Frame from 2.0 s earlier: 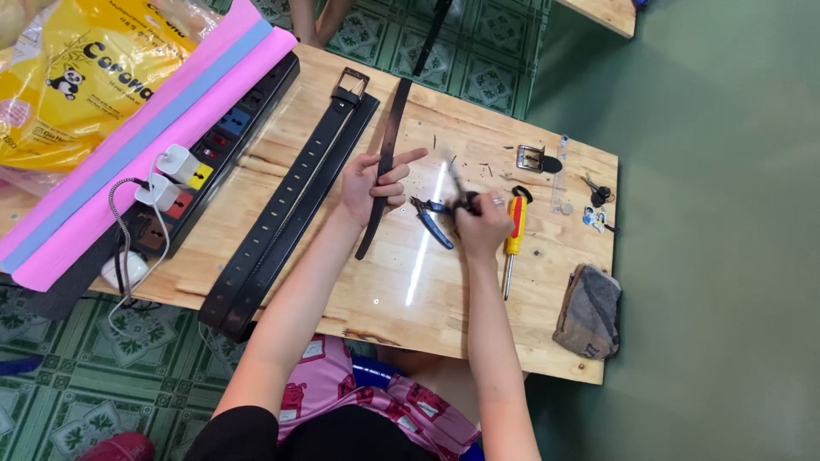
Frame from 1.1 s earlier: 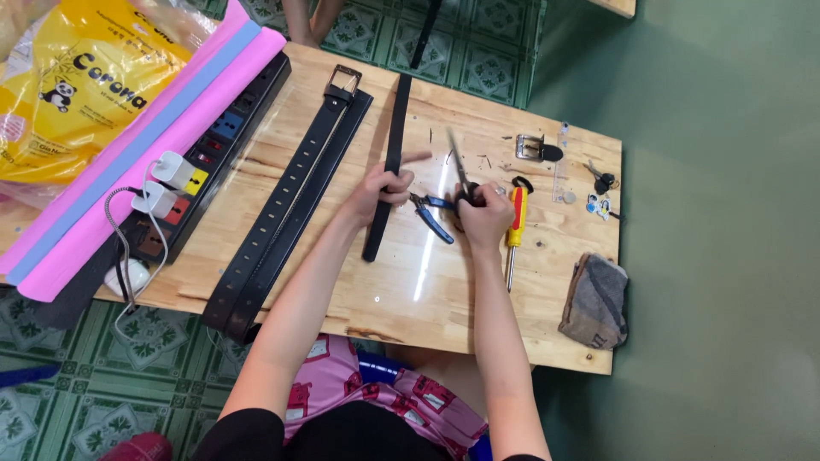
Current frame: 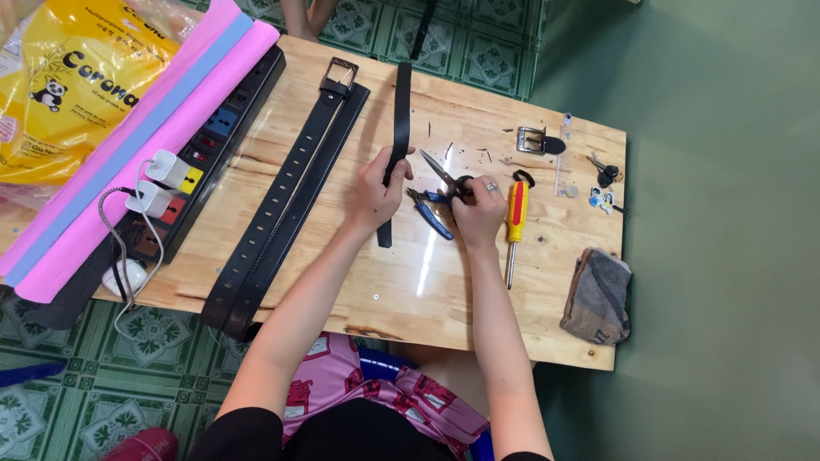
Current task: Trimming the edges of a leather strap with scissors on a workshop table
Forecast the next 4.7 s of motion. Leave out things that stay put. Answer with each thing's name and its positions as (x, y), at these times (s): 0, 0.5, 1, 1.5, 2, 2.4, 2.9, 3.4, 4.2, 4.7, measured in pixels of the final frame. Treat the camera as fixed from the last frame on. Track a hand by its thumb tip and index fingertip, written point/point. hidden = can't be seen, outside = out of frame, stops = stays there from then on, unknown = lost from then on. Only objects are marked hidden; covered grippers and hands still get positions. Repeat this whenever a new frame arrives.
thin black leather strap: (398, 152) (361, 147) (385, 147) (404, 154) (399, 153) (394, 151) (384, 142) (391, 144) (387, 139) (383, 137)
large black-handled scissors: (448, 179) (457, 175) (457, 175) (456, 175) (456, 174) (452, 176) (448, 167) (445, 165) (435, 165) (433, 158)
left hand: (402, 158)/(415, 154) (374, 144)/(356, 133) (388, 150)/(397, 146) (405, 152)/(406, 134) (399, 149)/(407, 132) (401, 151)/(404, 135) (395, 142)/(392, 132) (395, 141)/(399, 135) (386, 143)/(388, 136) (387, 143)/(386, 130)
right hand: (461, 193)/(464, 190) (463, 187)/(469, 188) (457, 181)/(469, 189) (461, 193)/(469, 191) (463, 193)/(470, 191) (461, 189)/(470, 188) (458, 188)/(473, 176) (457, 189)/(473, 174) (439, 192)/(463, 175) (439, 189)/(463, 170)

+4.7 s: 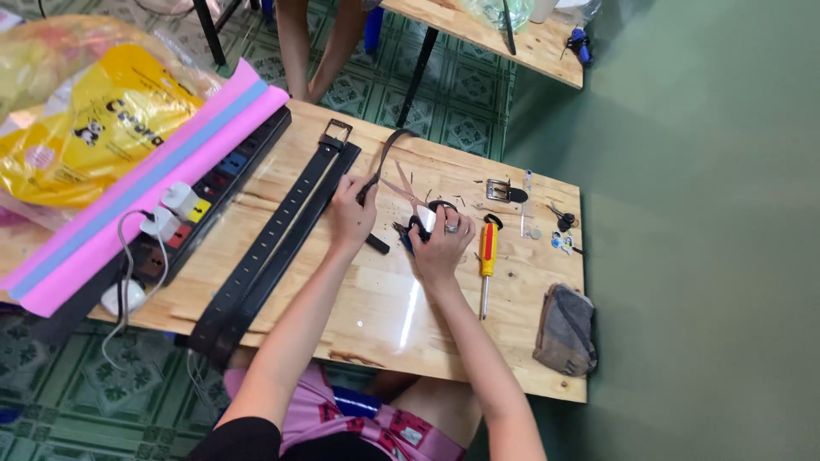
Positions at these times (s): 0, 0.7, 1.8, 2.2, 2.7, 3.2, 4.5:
thin black leather strap: (372, 181) (369, 181) (377, 176) (376, 177) (378, 175) (377, 175) (389, 171)
large black-handled scissors: (414, 200) (433, 187) (426, 187) stops
left hand: (375, 186)/(374, 175) (379, 178)/(379, 169) (384, 175)/(386, 165) (384, 174)/(386, 165) (384, 173)/(387, 166) (381, 173)/(385, 165) (385, 176)/(394, 167)
right hand: (418, 226)/(438, 209) (435, 213)/(460, 196) (433, 214)/(452, 193) stops

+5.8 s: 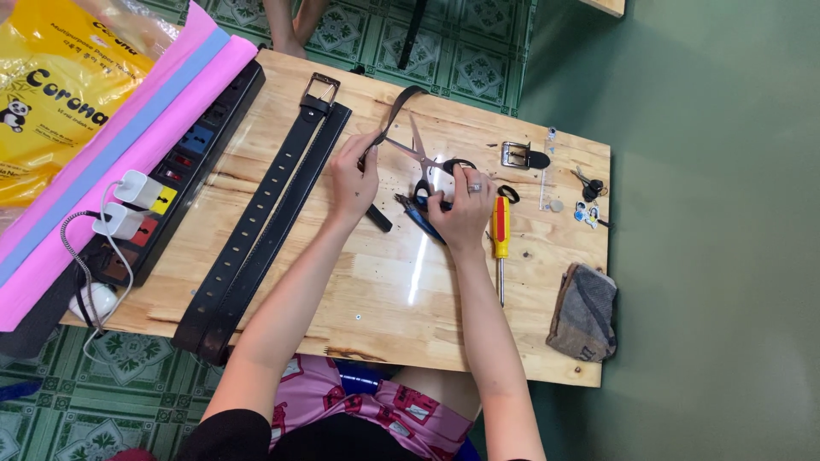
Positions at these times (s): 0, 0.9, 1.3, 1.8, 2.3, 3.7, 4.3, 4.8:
thin black leather strap: (375, 143) (382, 152) (380, 153) (378, 153) (376, 160) stops
large black-handled scissors: (424, 161) (431, 163) (425, 165) (421, 177) (419, 184) (417, 186) (418, 187) (417, 175)
left hand: (372, 144)/(383, 129) (386, 155)/(391, 136) (388, 154)/(391, 133) (374, 152)/(387, 136) (380, 151)/(383, 149) (386, 156)/(387, 144) stops
right hand: (442, 194)/(454, 168) (445, 175)/(461, 178) (441, 175)/(458, 167) (436, 189)/(442, 180) (437, 196)/(442, 187) (434, 198)/(441, 195) (435, 198)/(445, 198) (442, 181)/(443, 191)

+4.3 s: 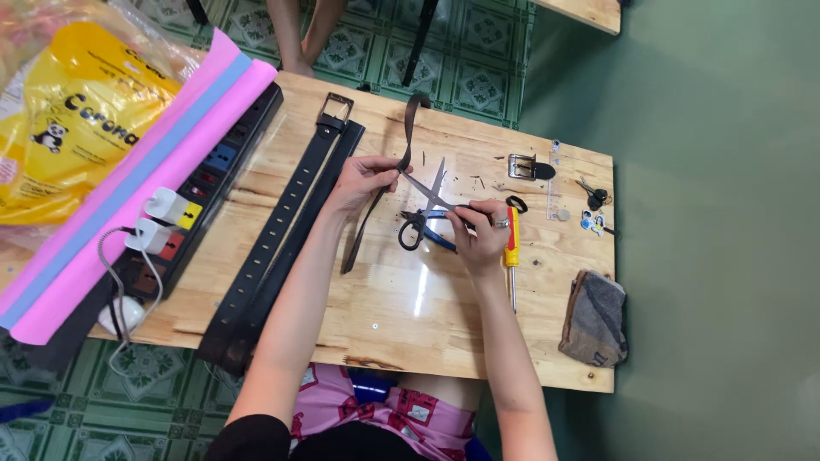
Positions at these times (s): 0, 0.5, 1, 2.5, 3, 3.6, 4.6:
large black-handled scissors: (433, 199) (433, 187) (443, 191) (433, 185) (437, 178) (436, 181) (431, 177)
right hand: (450, 209)/(459, 209) (458, 193)/(458, 202) (469, 198)/(467, 199) (457, 199)/(463, 190) (468, 184)/(456, 176) (471, 201)/(462, 183) (461, 185)/(478, 156)

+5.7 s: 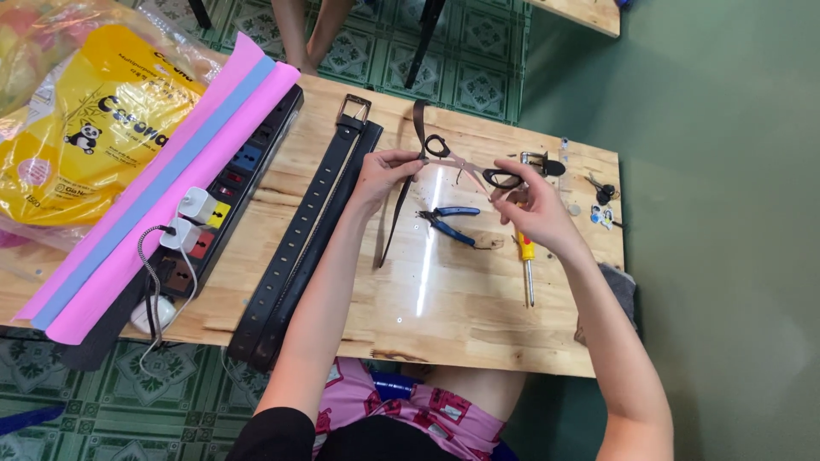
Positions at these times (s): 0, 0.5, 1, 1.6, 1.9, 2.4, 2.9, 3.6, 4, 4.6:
large black-handled scissors: (465, 165) (469, 179) (465, 178) (463, 177) (460, 183) (465, 166) (462, 171) (467, 178) (467, 181) (467, 193)
right hand: (498, 207)/(497, 158) (505, 192)/(499, 186) (504, 184)/(495, 167) (492, 181)/(495, 154) (488, 197)/(488, 188) (490, 204)/(486, 167) (499, 194)/(484, 181) (502, 169)/(493, 160) (495, 185)/(485, 172) (499, 207)/(484, 191)

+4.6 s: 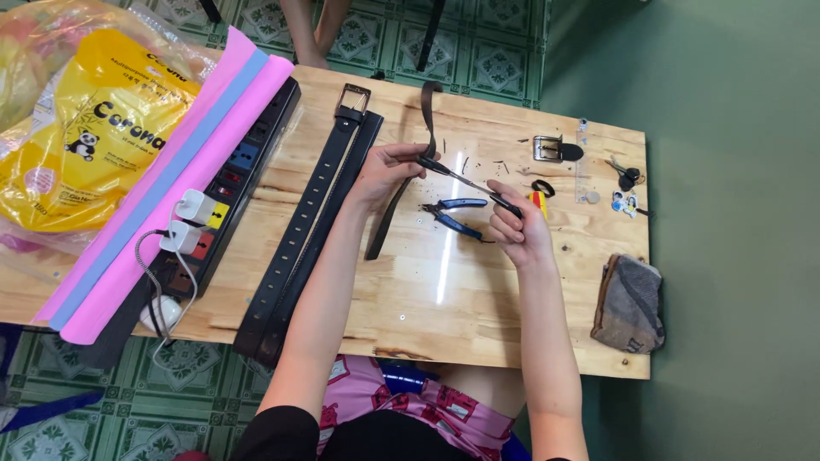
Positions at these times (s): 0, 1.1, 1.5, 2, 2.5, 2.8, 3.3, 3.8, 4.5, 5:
thin black leather strap: (422, 160) (409, 155) (409, 152) (408, 155) (404, 151) (409, 156) (414, 159) (414, 159) (417, 163) (415, 167)
large black-handled scissors: (470, 183) (452, 177) (452, 176) (452, 176) (494, 156) (489, 162) (491, 160) (495, 157) (526, 152) (515, 156)
left hand: (426, 169)/(428, 146) (415, 154)/(424, 144) (411, 151)/(419, 141) (420, 153)/(423, 149) (418, 146)/(413, 134) (424, 152)/(419, 143) (430, 160)/(421, 140) (421, 148)/(424, 150) (423, 154)/(425, 157) (428, 163)/(426, 171)
right hand: (504, 197)/(489, 181) (485, 195)/(472, 183) (480, 197)/(466, 182) (482, 200)/(468, 181) (513, 191)/(507, 173) (509, 192)/(505, 175) (503, 195)/(514, 176) (512, 189)/(533, 173) (509, 188)/(512, 183) (493, 195)/(492, 196)

